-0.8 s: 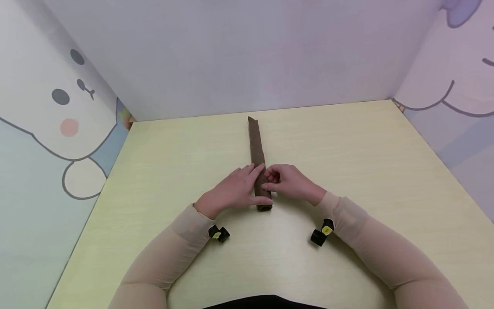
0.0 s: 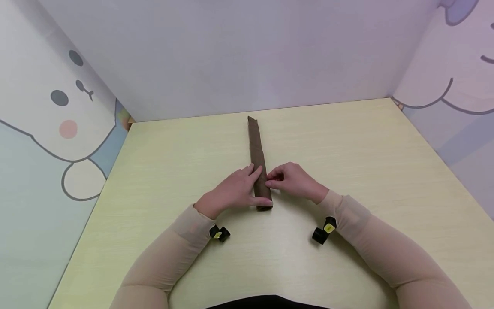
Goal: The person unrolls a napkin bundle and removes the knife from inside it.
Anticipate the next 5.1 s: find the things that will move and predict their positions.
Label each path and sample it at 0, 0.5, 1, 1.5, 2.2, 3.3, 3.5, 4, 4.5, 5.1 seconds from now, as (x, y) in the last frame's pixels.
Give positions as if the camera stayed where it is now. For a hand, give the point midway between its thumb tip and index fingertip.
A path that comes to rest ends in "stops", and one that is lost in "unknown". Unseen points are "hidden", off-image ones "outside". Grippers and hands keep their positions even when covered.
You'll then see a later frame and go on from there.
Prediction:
right hand: (266, 184) (267, 185) (268, 183) (268, 186) (269, 187) (272, 185) (273, 185) (279, 183) (284, 188) (276, 190)

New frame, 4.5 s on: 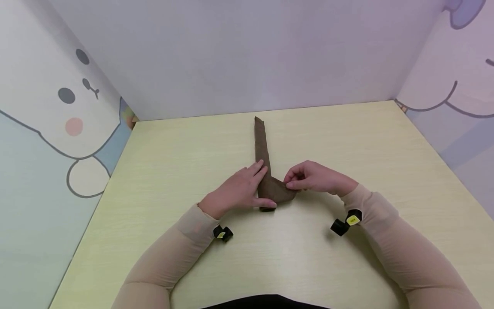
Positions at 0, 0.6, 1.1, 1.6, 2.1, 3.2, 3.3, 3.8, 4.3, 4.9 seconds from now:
left hand: (271, 187) (260, 188) (261, 192) (258, 194) (253, 197) (248, 199) (248, 199) (242, 200) (237, 201) (233, 202)
right hand: (288, 188) (280, 190) (274, 191) (265, 192) (263, 182) stops

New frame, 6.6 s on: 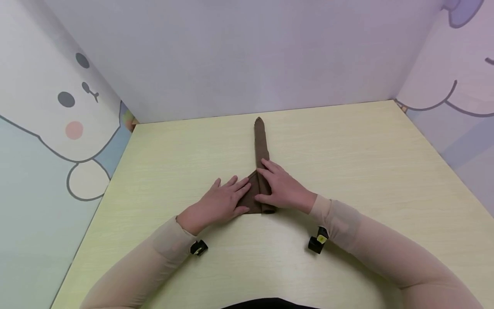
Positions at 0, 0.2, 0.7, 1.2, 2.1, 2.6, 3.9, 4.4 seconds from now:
right hand: (257, 184) (258, 183) (262, 183) (265, 183) (268, 181) unknown

